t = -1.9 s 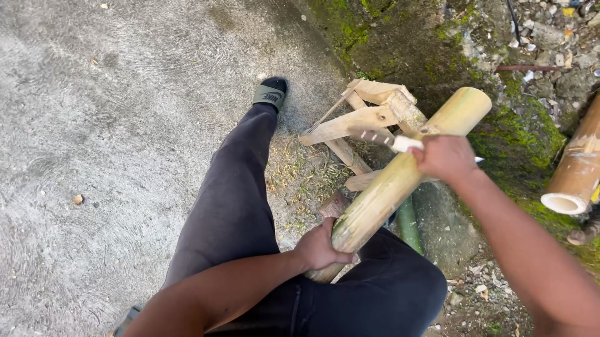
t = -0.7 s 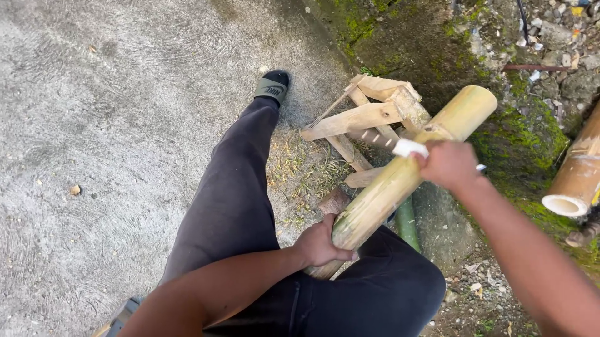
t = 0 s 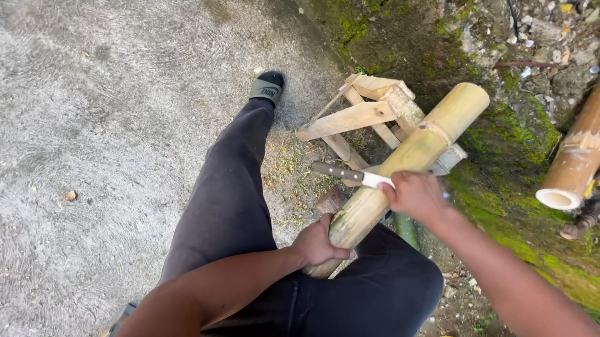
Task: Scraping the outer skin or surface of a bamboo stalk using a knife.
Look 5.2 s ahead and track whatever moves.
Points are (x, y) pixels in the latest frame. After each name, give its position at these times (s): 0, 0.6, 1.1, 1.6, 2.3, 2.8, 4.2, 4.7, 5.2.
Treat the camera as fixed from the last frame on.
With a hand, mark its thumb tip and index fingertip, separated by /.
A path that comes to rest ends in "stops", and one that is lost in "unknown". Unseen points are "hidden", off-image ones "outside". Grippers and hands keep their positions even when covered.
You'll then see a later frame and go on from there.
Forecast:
pale scraped bamboo stalk: (391, 179) (393, 181) (390, 176) (393, 177) (403, 183) (408, 183) (370, 168) (397, 182) (401, 188)
knife with brown riveted handle: (380, 182) (410, 150) (381, 167) (361, 196) (479, 192) (476, 188) (461, 178) (460, 180) (436, 167)
left hand: (352, 257)/(331, 220) (352, 259)/(331, 223) (351, 258)/(329, 217) (354, 257)/(330, 218) (342, 242)/(300, 249) (446, 169)/(418, 132) (316, 201)/(314, 211) (428, 172)/(415, 136) (386, 237)/(342, 218)
right hand: (388, 185)/(403, 185) (411, 150)/(428, 158) (383, 174)/(398, 176) (362, 198)/(377, 198) (465, 209)/(453, 217) (467, 201)/(452, 210) (453, 188)/(440, 198) (453, 190)/(439, 200) (437, 174)/(436, 183)

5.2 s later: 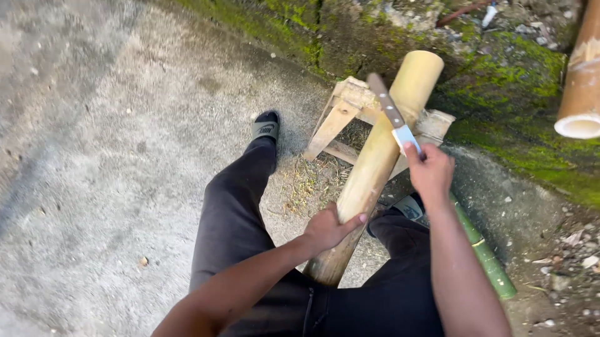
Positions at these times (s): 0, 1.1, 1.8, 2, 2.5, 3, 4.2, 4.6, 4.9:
pale scraped bamboo stalk: (372, 168) (376, 161) (377, 159) (377, 156) (377, 141) (369, 149) stops
knife with brown riveted handle: (406, 139) (365, 156) (390, 117) (354, 183) (354, 171) (386, 152) (344, 169) (341, 176) (343, 170)
left hand: (365, 218)/(331, 212) (354, 246)/(330, 226) (354, 245)/(332, 222) (353, 245)/(329, 215) (342, 255)/(322, 217) (358, 229)/(336, 192) (344, 242)/(333, 240) stops
right hand: (407, 145)/(416, 153) (367, 160)/(384, 153) (387, 121)/(408, 119) (353, 187)/(371, 182) (352, 174)/(371, 172) (391, 155)/(396, 166) (341, 173)/(352, 166) (335, 176)/(348, 170) (339, 172)/(351, 168)

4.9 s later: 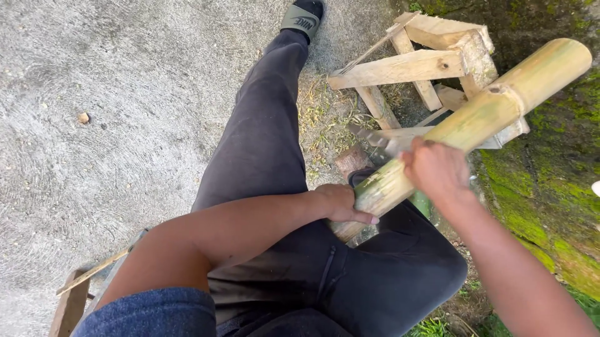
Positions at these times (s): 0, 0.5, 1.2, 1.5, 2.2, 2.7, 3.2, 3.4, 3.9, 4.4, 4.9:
pale scraped bamboo stalk: (447, 139) (450, 141) (448, 139) (449, 136) (451, 138) (451, 138) (452, 136) (451, 136) (428, 156) (429, 174) (418, 162)
knife with brown riveted handle: (410, 152) (400, 164) (398, 164) (409, 155) (405, 159) (412, 152) (398, 162) (384, 171) (513, 149) (509, 196) (522, 201)
left hand: (376, 225)/(346, 207) (377, 225)/(347, 204) (377, 225)/(346, 205) (377, 225)/(348, 209) (378, 226)/(348, 207) (376, 225)/(346, 207) (376, 225)/(344, 205) (376, 223)/(345, 207) (409, 213)/(403, 160) (472, 163)/(499, 121) (464, 131)/(452, 109)
right hand: (405, 152)/(419, 153) (399, 161)/(414, 160) (397, 159)/(413, 158) (400, 157)/(416, 158) (393, 160)/(409, 161) (403, 158)/(417, 158) (394, 161)/(408, 161) (385, 168)/(400, 170) (497, 170)/(480, 172) (499, 203)/(483, 206) (514, 206)/(498, 210)

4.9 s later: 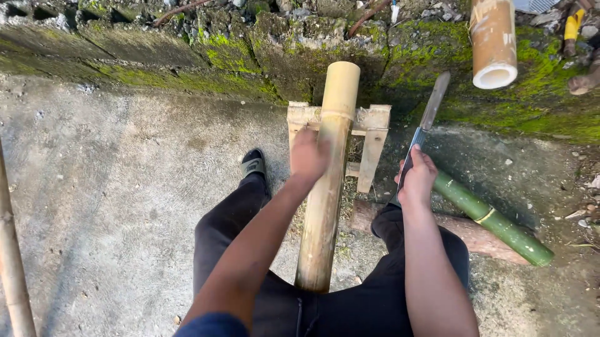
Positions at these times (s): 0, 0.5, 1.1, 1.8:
knife with brown riveted handle: (418, 137) (420, 136) (388, 122) (358, 105)
left hand: (326, 139)/(315, 133) (359, 208)/(358, 189) (326, 180)/(311, 176) (302, 196)/(317, 192)
right hand: (417, 145)/(412, 156) (420, 142)/(412, 151) (386, 133)/(382, 142) (358, 120)/(354, 129)

